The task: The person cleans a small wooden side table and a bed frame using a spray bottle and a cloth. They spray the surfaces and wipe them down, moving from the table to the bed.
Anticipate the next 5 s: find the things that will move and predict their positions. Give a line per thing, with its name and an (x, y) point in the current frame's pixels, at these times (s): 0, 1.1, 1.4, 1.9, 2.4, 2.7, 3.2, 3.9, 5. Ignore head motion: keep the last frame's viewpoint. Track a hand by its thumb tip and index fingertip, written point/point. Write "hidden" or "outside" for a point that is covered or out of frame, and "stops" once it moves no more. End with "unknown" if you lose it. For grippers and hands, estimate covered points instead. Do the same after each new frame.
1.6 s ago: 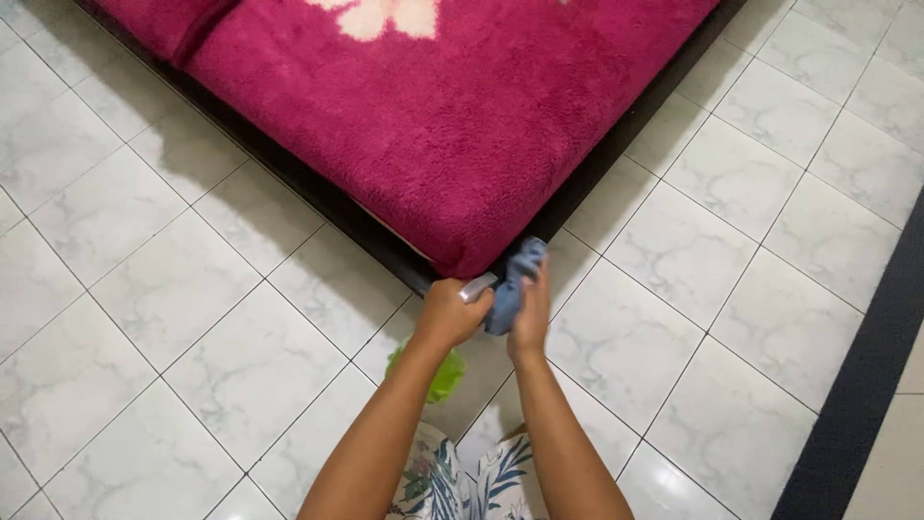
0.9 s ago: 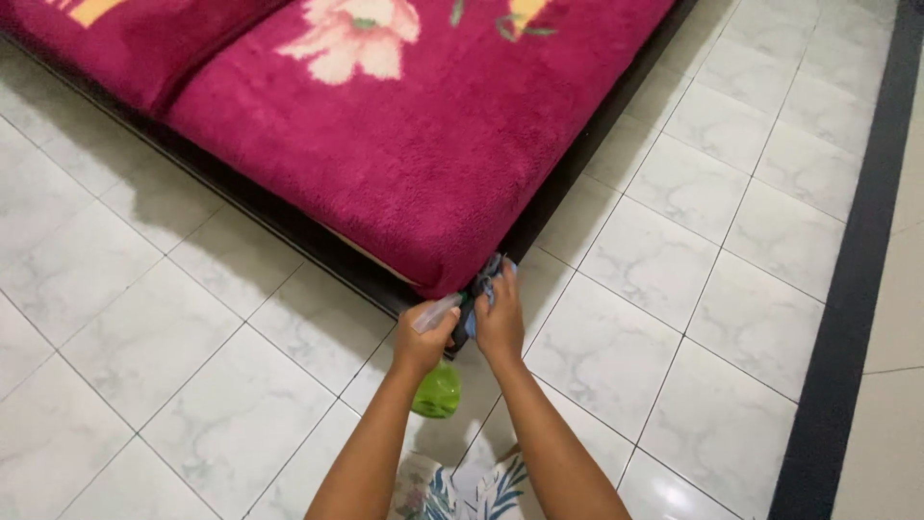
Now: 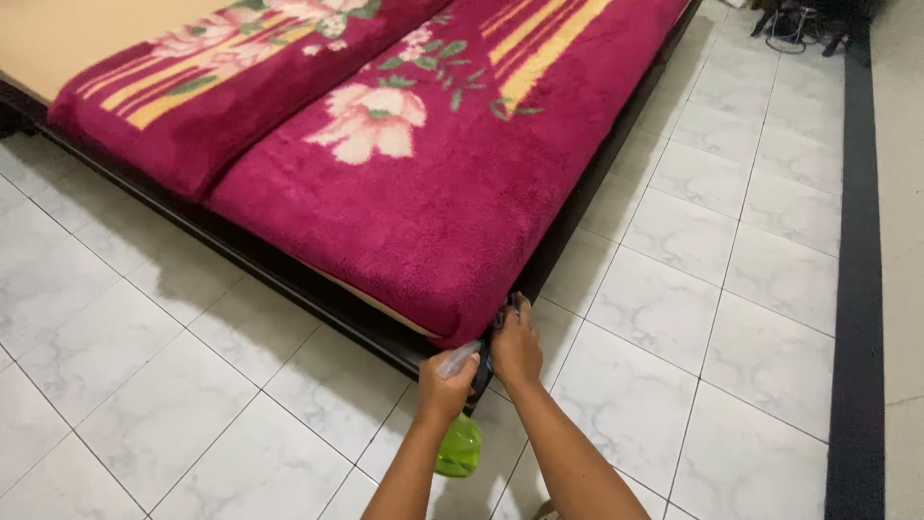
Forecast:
blue cleaning cloth: (501, 318) (517, 289) (504, 320) (516, 317) (513, 306) (492, 353) (528, 301) (485, 389) (487, 371)
right hand: (497, 326)/(503, 306) (511, 293)/(518, 271) (498, 328)/(509, 305) (514, 324)/(517, 302) (509, 315)/(520, 295) (486, 357)/(497, 335) (526, 282)/(539, 273) (485, 373)/(489, 354) (481, 354)/(493, 342)

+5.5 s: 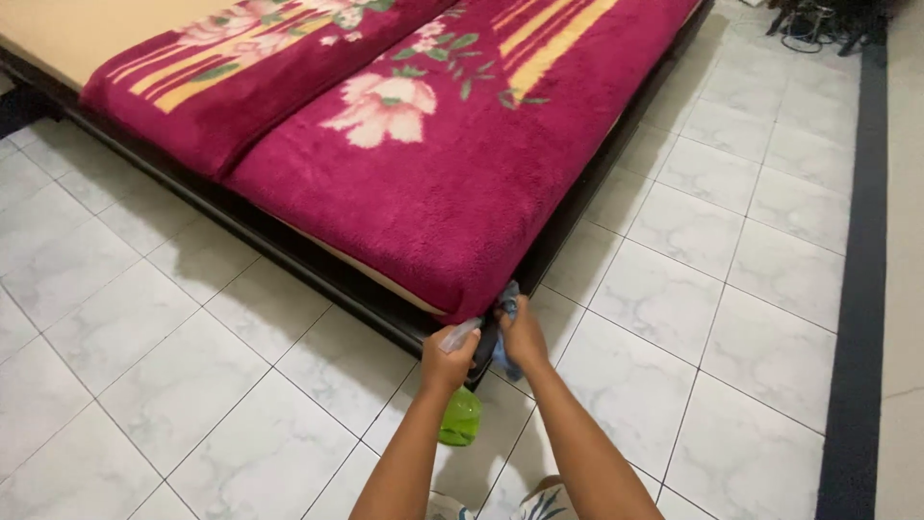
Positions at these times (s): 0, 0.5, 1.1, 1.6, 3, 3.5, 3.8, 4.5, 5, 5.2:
green spray bottle: (461, 404) (480, 377) (594, 10) (597, 29) (615, 22) outside outside outside outside outside
blue cleaning cloth: (505, 325) (520, 290) (568, 186) (614, 153) hidden hidden hidden (631, 154) (617, 150) (636, 126)
left hand: (477, 331)/(475, 335) (509, 330)/(504, 329) outside (617, 19)/(604, 12) (637, 2)/(619, 1) outside outside outside outside outside
right hand: (499, 313)/(512, 306) (517, 291)/(526, 282) (562, 182)/(573, 177) (612, 151)/(616, 151) (614, 160)/(621, 154) (616, 126)/(619, 118) (630, 106)/(646, 98) (622, 129)/(635, 121) (619, 126)/(620, 123) (636, 110)/(639, 111)

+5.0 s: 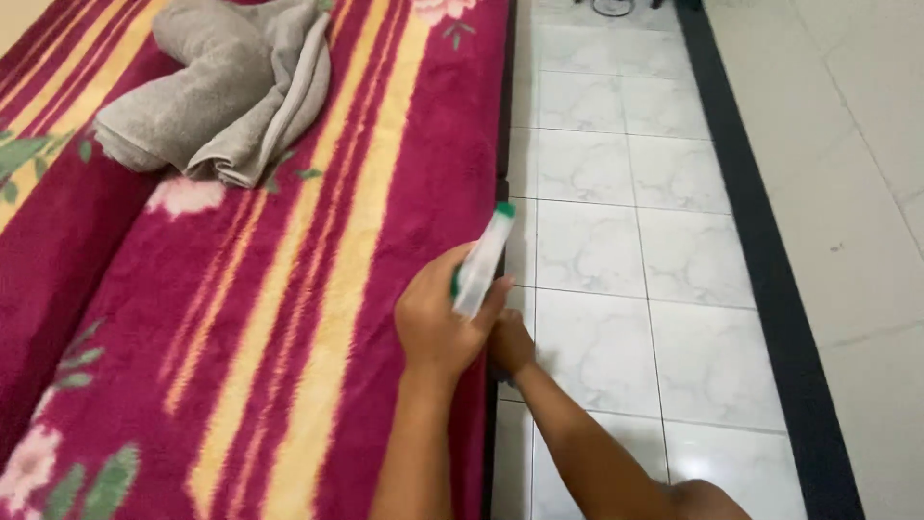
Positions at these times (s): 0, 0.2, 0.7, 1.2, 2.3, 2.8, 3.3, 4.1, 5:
green spray bottle: (476, 282) (499, 286) (449, 294) (451, 293) (431, 291) (620, 460) outside outside outside
blue cleaning cloth: (498, 371) (503, 313) (487, 239) (489, 210) (510, 279) (508, 319) (525, 517) outside outside
left hand: (511, 276)/(473, 245) (525, 277)/(487, 249) (453, 260)/(426, 252) (455, 260)/(428, 260) (430, 240)/(391, 238) (624, 429)/(592, 434) outside outside outside
right hand: (485, 333)/(483, 322) (493, 293)/(496, 285) (477, 214)/(480, 208) (478, 191)/(481, 181) (475, 308)/(468, 289) (504, 373)/(508, 342) outside outside outside

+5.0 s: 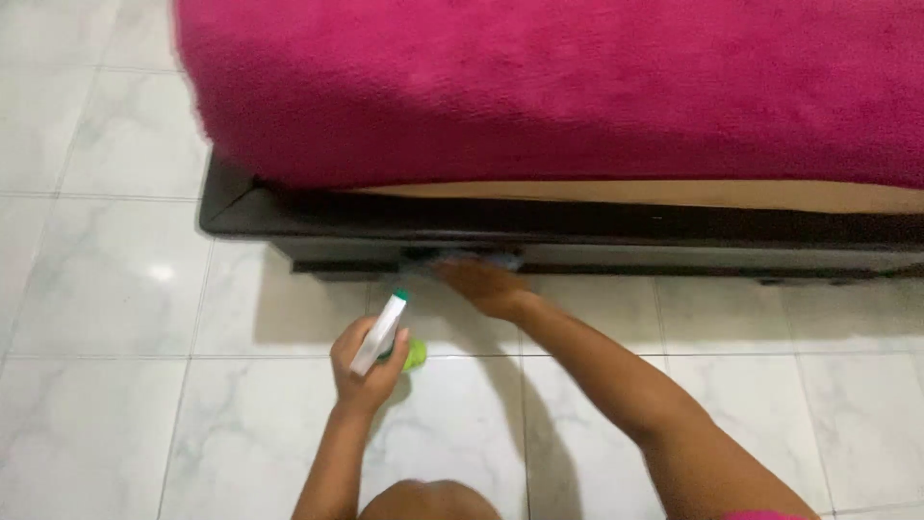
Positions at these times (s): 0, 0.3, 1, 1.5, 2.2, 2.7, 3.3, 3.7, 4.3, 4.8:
green spray bottle: (393, 344) (481, 330) (592, 263) (594, 268) (567, 277) (554, 281) (558, 277) (559, 267) (562, 275) (570, 272)
blue cleaning cloth: (459, 263) (723, 257) (759, 264) (699, 261) (597, 269) (704, 226) (738, 223) (650, 214) (727, 220) (729, 211)
left hand: (405, 328)/(389, 320) (495, 324)/(483, 313) (611, 239)/(601, 223) (614, 244)/(606, 225) (592, 249)/(593, 234) (586, 251)/(588, 234) (588, 248)/(590, 232) (598, 239)/(589, 223) (603, 244)/(588, 218) (610, 243)/(593, 218)
right hand: (467, 284)/(438, 269) (684, 273)/(685, 258) (685, 258)/(707, 244) (645, 269)/(665, 248) (623, 273)/(626, 243) (716, 254)/(731, 218) (716, 249)/(735, 228) (608, 242)/(637, 216) (693, 232)/(721, 226) (710, 223)/(726, 211)

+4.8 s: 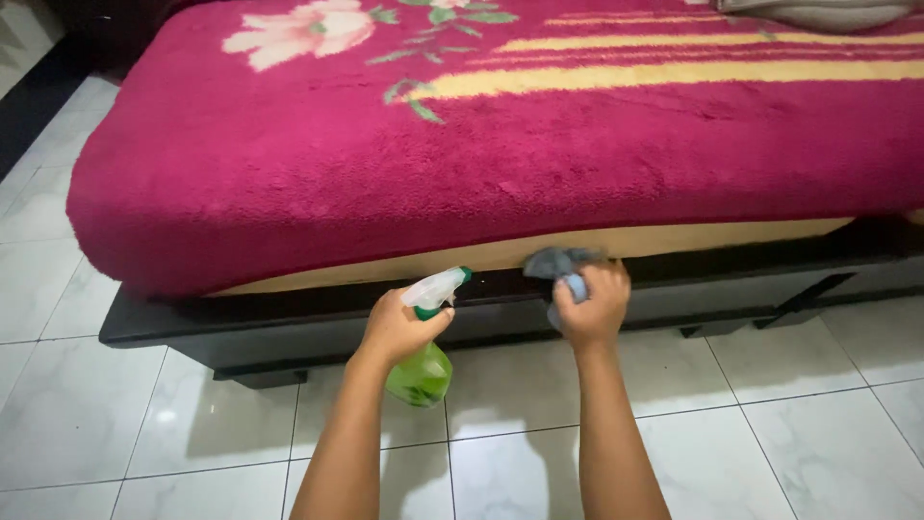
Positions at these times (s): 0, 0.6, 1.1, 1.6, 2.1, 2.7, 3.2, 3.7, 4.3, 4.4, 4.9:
green spray bottle: (422, 347) (409, 345) (428, 351) (424, 345) (441, 356) (463, 360) (468, 352) (427, 340) (423, 339) stops
blue cleaning cloth: (563, 274) (544, 275) (518, 279) (505, 276) (580, 281) (597, 281) (571, 279) (586, 284) (525, 284) (525, 286) (655, 265)
left hand: (450, 316)/(441, 295) (443, 324)/(443, 294) (461, 336)/(475, 319) (463, 326)/(465, 309) (473, 335)/(476, 316) (502, 331)/(495, 319) (496, 325)/(496, 312) (443, 320)/(458, 304) (442, 311)/(454, 287) (443, 309)/(453, 285) (439, 305)/(447, 284)
right hand: (549, 287)/(562, 275) (534, 282)/(551, 276) (502, 300)/(521, 290) (484, 295)/(503, 285) (573, 291)/(592, 283) (588, 293)/(603, 284) (558, 299)/(566, 278) (565, 303)/(576, 298) (497, 302)/(504, 292) (501, 304)/(508, 295) (629, 270)/(636, 270)

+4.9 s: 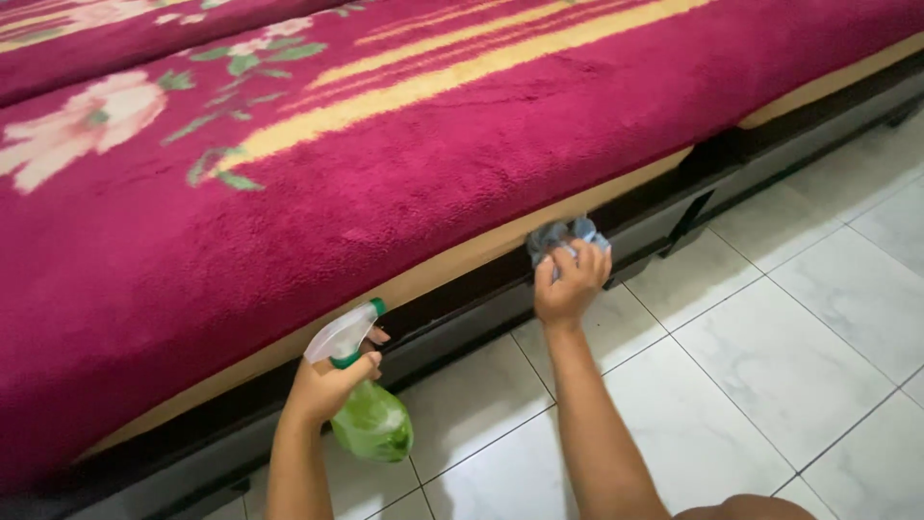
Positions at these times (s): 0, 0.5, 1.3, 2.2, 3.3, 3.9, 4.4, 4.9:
green spray bottle: (364, 393) (352, 397) (351, 396) (343, 396) (425, 365) (439, 345) (403, 344) (405, 359)
blue cleaning cloth: (566, 246) (454, 298) (506, 276) (446, 302) (460, 293) (483, 274) (475, 295) (562, 260)
left hand: (372, 356)/(374, 331) (368, 358)/(372, 338) (369, 358)/(372, 330) (357, 359)/(361, 337) (442, 339)/(441, 322) (467, 317)/(471, 304) (430, 321)/(435, 303) (441, 354)/(446, 329)
right hand: (545, 258)/(551, 255) (452, 320)/(452, 308) (495, 301)/(501, 287) (428, 331)/(433, 312) (439, 309)/(450, 302) (452, 307)/(464, 293) (468, 297)/(474, 296) (413, 368)/(408, 334)

